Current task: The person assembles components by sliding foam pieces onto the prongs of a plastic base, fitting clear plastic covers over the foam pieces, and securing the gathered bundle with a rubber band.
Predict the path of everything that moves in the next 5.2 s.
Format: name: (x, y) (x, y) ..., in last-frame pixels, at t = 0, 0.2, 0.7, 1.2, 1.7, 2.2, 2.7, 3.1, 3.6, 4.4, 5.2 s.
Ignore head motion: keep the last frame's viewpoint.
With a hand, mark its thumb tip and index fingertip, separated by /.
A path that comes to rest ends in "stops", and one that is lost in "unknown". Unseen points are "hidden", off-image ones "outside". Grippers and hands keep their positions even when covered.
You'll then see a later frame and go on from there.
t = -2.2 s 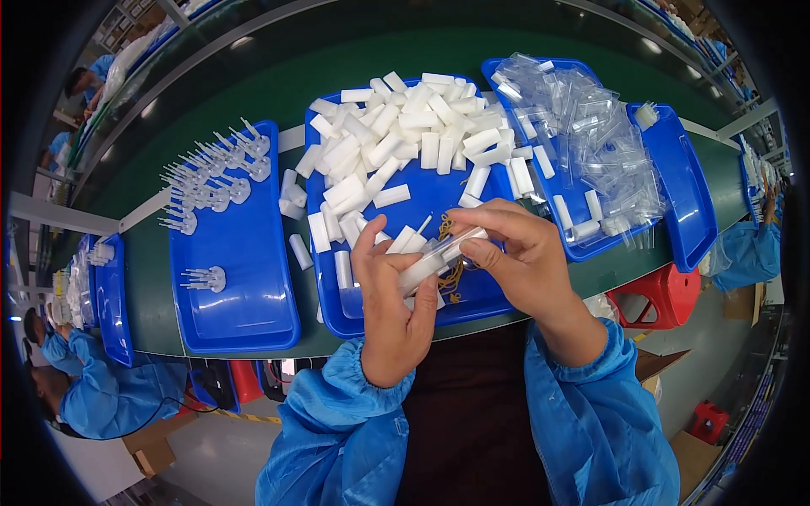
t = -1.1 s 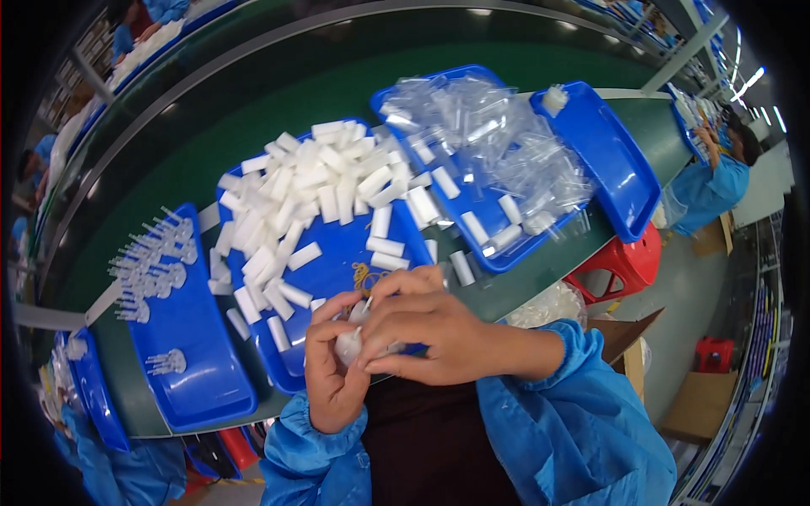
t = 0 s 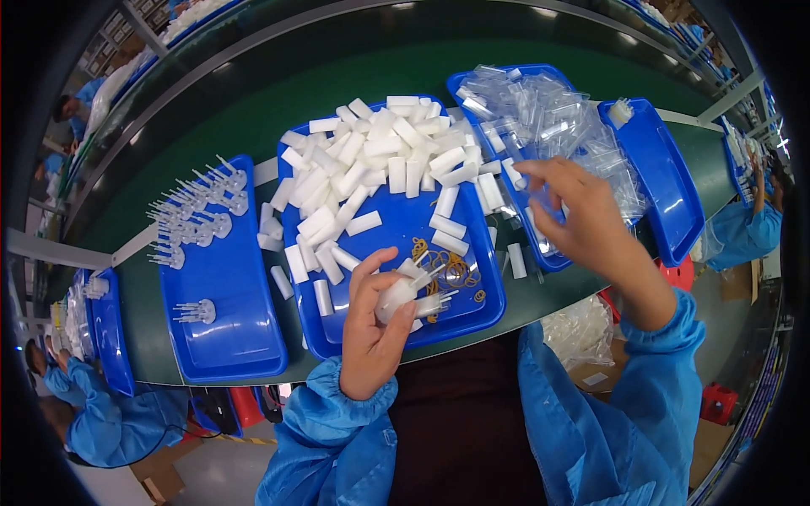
pronged base filled with foam pieces: (400, 300) (403, 300) (402, 301) (402, 302) (396, 302) (395, 299) (398, 296) (400, 300) (399, 298) (401, 305) (416, 320)
clear plastic cover: hidden (483, 247) (438, 266) (437, 268) (435, 277) (436, 276) (427, 282) (420, 284) (425, 285) (416, 307) (440, 332)
left hand: (411, 306)/(405, 281) (416, 308)/(411, 283) (410, 306)/(405, 287) (415, 307)/(404, 287) (412, 304)/(401, 288) (407, 298)/(399, 284) (398, 296)/(401, 292) (407, 307)/(400, 288) (407, 305)/(400, 285) (416, 332)/(393, 273) (423, 333)/(424, 307)
right hand: (543, 210)/(528, 179) (484, 257)/(479, 200) (443, 274)/(437, 235) (442, 272)/(436, 240) (444, 279)/(445, 256) (445, 279)/(448, 255) (441, 283)/(444, 259) (437, 280)/(438, 254) (443, 277)/(450, 260) (427, 304)/(429, 291) (463, 336)/(461, 310)

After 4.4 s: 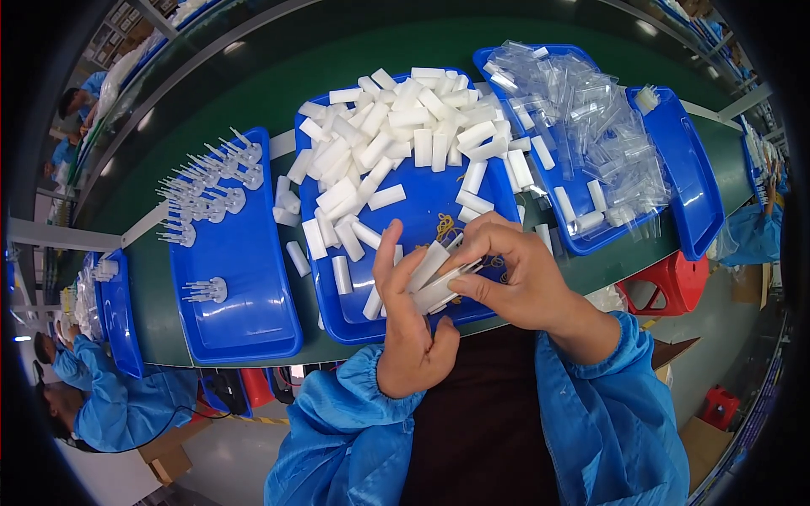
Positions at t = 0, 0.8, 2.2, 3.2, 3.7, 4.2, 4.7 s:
pronged base filled with foam pieces: (428, 285) (442, 301) (433, 282) (430, 277) (425, 277) stops
clear plastic cover: (443, 287) (466, 314) hidden hidden hidden hidden hidden
clear plastic cover: hidden hidden hidden (478, 254) (469, 258) (467, 259) (459, 259)
left hand: (441, 313)/(421, 250) (449, 314)/(451, 287) (453, 294)/(443, 272) (448, 286)/(438, 265) (441, 285)/(433, 268) (438, 282)/(429, 264) (413, 270)/(417, 265)
right hand: (455, 284)/(457, 270) (492, 319)/(492, 291) (570, 173)/(570, 139) (475, 256)/(471, 219) (481, 255)/(471, 234) (477, 260)/(471, 235) (468, 263)/(464, 239)

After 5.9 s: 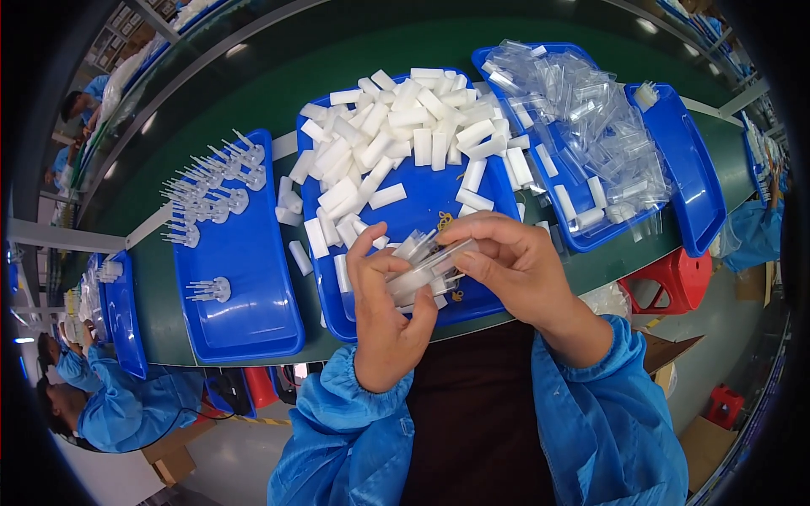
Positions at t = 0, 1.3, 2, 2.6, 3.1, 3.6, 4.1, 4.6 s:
pronged base filled with foam pieces: (410, 278) (426, 298) (432, 264) (438, 296) (401, 276) (400, 268) (425, 263) (389, 266)
clear plastic cover: (437, 266) (448, 299) (453, 258) hidden hidden hidden hidden hidden
left hand: (421, 290)/(403, 262) (439, 310)/(440, 274) (428, 285)/(410, 244) (468, 303)/(442, 268) (441, 286)/(427, 259) (442, 279)/(419, 250) (447, 273)/(408, 239) (430, 274)/(398, 248)
right hand: (459, 260)/(447, 232) (460, 331)/(460, 312) (527, 231)/(522, 193) (439, 332)/(430, 271) (490, 280)/(482, 255) (485, 266)/(480, 255) (476, 264)/(471, 254) (466, 263)/(464, 252)

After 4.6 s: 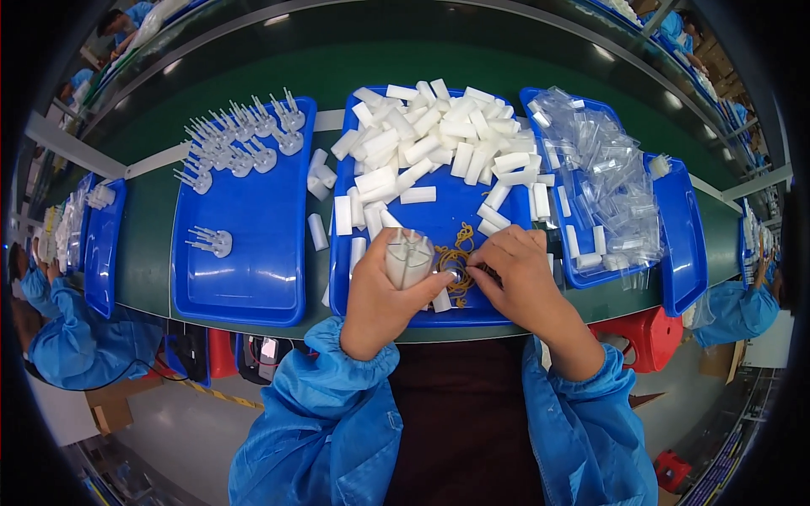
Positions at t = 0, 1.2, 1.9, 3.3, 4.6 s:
pronged base filled with foam pieces: (409, 261) (416, 353) (447, 299) (468, 308) (714, 230)
yellow rubber band: (464, 267) (506, 294) (447, 322) hidden hidden
left hand: (447, 276)/(420, 246) (434, 397)/(468, 348) (476, 304)/(391, 213) (472, 298)/(460, 228) (427, 356)/(448, 293)
right hand: (475, 275)/(476, 265) (599, 247)/(590, 279) (502, 323)/(479, 248) (446, 334)/(460, 301) (713, 216)/(710, 208)

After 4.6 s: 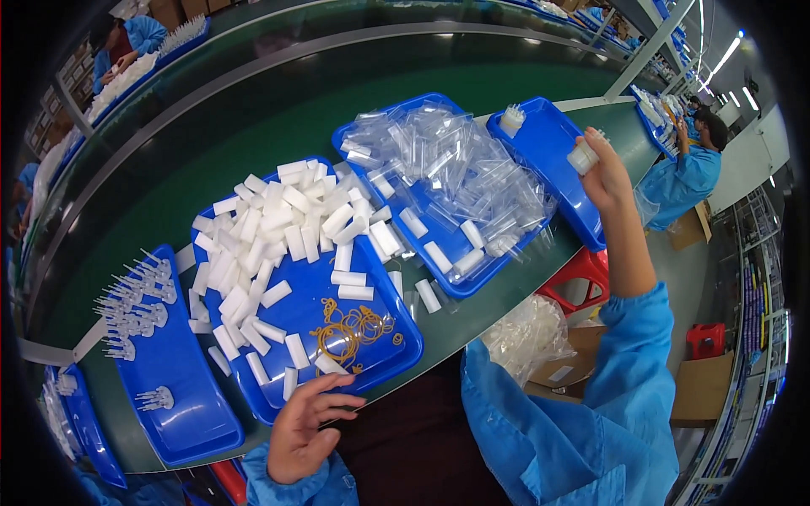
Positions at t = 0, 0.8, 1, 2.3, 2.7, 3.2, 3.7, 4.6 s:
pronged base filled with foam pieces: (585, 156) (501, 124) stops
translucent pronged plastic base: (143, 325) (143, 325) (142, 324) (289, 410) (306, 402) (307, 402) (288, 415) (280, 416)
white foam piece: (275, 293) (275, 293) (275, 293) (317, 306) (324, 316) (334, 346) (303, 399) (298, 392)
left hand: (340, 432)/(330, 373) (181, 369)/(171, 347) (168, 341)/(158, 321) (307, 421)/(288, 409) (316, 415)/(298, 399) (313, 412)/(296, 396) (304, 420)/(284, 409) (297, 421)/(282, 409)
right hand: (590, 131)/(585, 125) (549, 85)/(542, 93) (527, 70)/(524, 57) (326, 304)/(310, 276) (334, 309)/(313, 287) (343, 325)/(333, 314) (311, 382)/(304, 374) (324, 312)/(311, 307)

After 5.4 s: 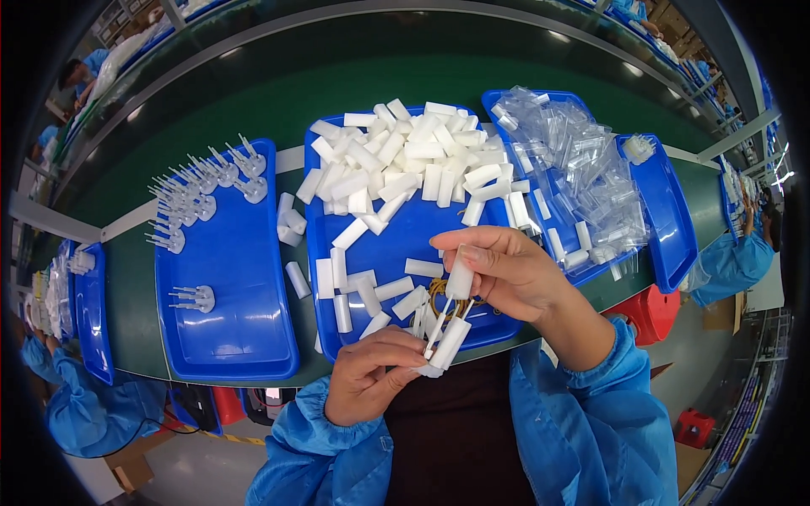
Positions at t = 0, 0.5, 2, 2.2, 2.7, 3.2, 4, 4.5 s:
translucent pronged plastic base: (430, 362) (437, 363) (388, 359) (395, 369) (423, 365) (429, 361) (440, 371) (431, 366)
white foam piece: (451, 343) (455, 343) (411, 336) (420, 347) hidden hidden hidden hidden
white foam piece: (461, 273) (458, 295) (386, 333) (406, 343) (442, 343) (447, 340) (462, 356) (461, 353)
white foam piece: (424, 268) (424, 268) (424, 268) (423, 265) (444, 278) (457, 281) (461, 338) (441, 350)
left hand: (422, 372)/(423, 359) (428, 374)/(433, 360) (390, 375)/(376, 355) (395, 381)/(387, 363) (419, 375)/(422, 361) (422, 371)/(428, 357) (437, 386)/(448, 375) (433, 375)/(425, 354)
right hand: (466, 249)/(435, 240) (465, 280)/(468, 272) (427, 270)/(417, 242) (429, 269)/(417, 253) (455, 286)/(442, 272) (466, 286)/(457, 278) (472, 319)/(467, 307) (455, 343)/(446, 328)

